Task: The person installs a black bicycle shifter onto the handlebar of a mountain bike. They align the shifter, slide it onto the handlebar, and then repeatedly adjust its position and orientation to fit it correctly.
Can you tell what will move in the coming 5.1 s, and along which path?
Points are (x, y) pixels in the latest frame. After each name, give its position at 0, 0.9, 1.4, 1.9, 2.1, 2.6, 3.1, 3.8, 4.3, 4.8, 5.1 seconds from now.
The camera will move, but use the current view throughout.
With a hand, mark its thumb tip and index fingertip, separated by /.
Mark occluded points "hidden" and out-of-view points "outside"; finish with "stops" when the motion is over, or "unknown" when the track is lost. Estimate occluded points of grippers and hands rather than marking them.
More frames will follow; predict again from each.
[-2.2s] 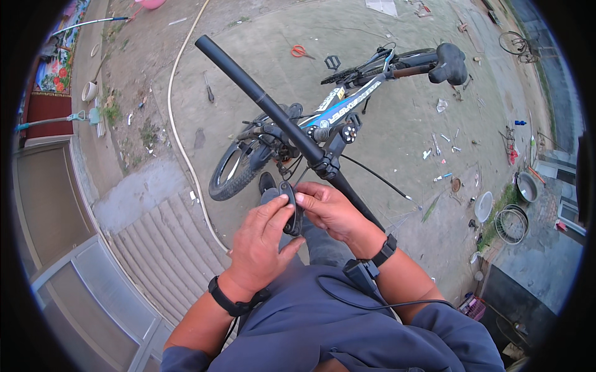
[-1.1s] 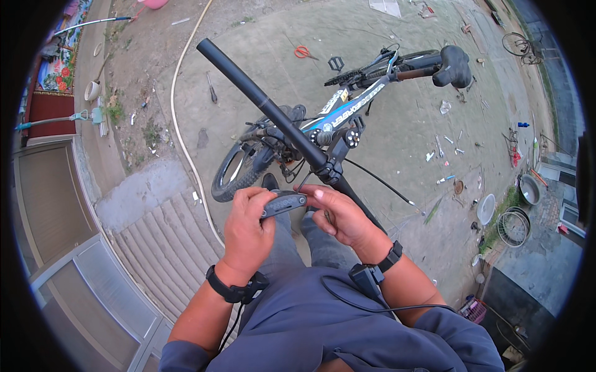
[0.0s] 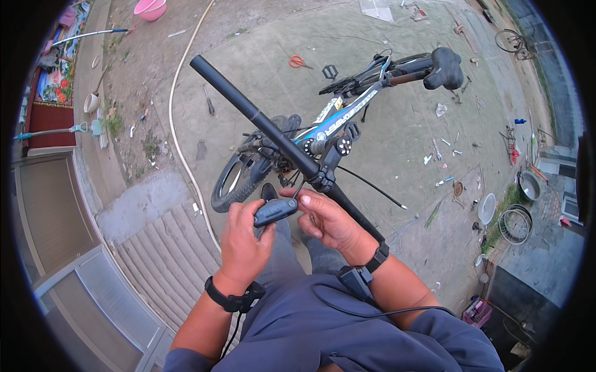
black folding hex-key multi-tool: (276, 211) (282, 220) (275, 214) (271, 219) (272, 219) (269, 216) (266, 217) (266, 217) (262, 214) stops
left hand: (266, 227)/(262, 203) (267, 225)/(285, 223) (262, 226)/(270, 208) (241, 217)/(275, 227) (252, 218)/(281, 229) (265, 233)/(261, 207) (247, 219)/(270, 227) (254, 231)/(260, 222) (248, 227)/(253, 209) (237, 217)/(273, 226) (240, 217)/(263, 219)
right hand: (304, 199)/(284, 193) (294, 202)/(277, 189) (297, 197)/(280, 192) (282, 208)/(269, 193) (285, 210)/(270, 192) (291, 200)/(273, 198) (289, 203)/(269, 191) (272, 199)/(260, 188) (278, 198)/(263, 190) (266, 200)/(255, 183) (275, 200)/(260, 184)

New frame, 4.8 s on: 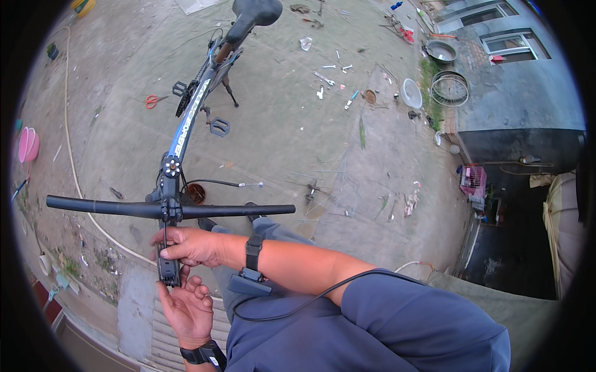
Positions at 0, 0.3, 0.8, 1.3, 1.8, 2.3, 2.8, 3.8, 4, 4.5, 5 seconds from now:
black folding hex-key multi-tool: (169, 265) (168, 264) (173, 265) (171, 266) (175, 264) (181, 268) (180, 264) (178, 265) stops
left hand: (156, 281)/(185, 269) (158, 281)/(177, 268) (175, 280)/(170, 264) (184, 277)/(162, 266) (163, 278)/(190, 270) (194, 278)/(172, 269) (181, 277)/(185, 268) (188, 275)/(184, 268) (187, 274)/(181, 267) (188, 268)/(182, 257) (184, 266)/(180, 254)
right hand: (163, 254)/(152, 245) (167, 250)/(155, 244) (176, 246)/(162, 240) (178, 240)/(165, 240) (173, 246)/(166, 243) (171, 242)/(169, 247) (172, 241)/(165, 241) (168, 247)/(165, 241) (169, 248)/(165, 244) stops

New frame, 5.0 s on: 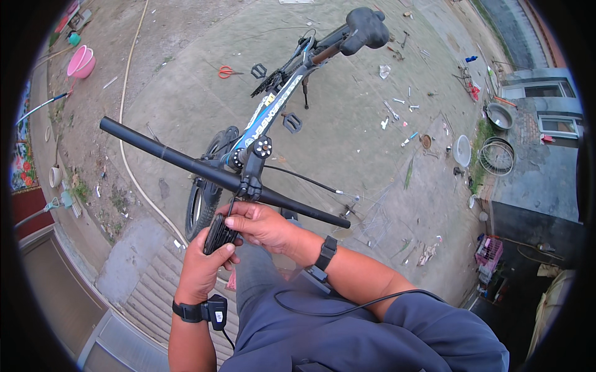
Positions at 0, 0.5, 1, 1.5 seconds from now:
left hand: (231, 243)/(228, 230) (237, 245)/(227, 234) (237, 247)/(226, 234) (227, 230)/(238, 229)

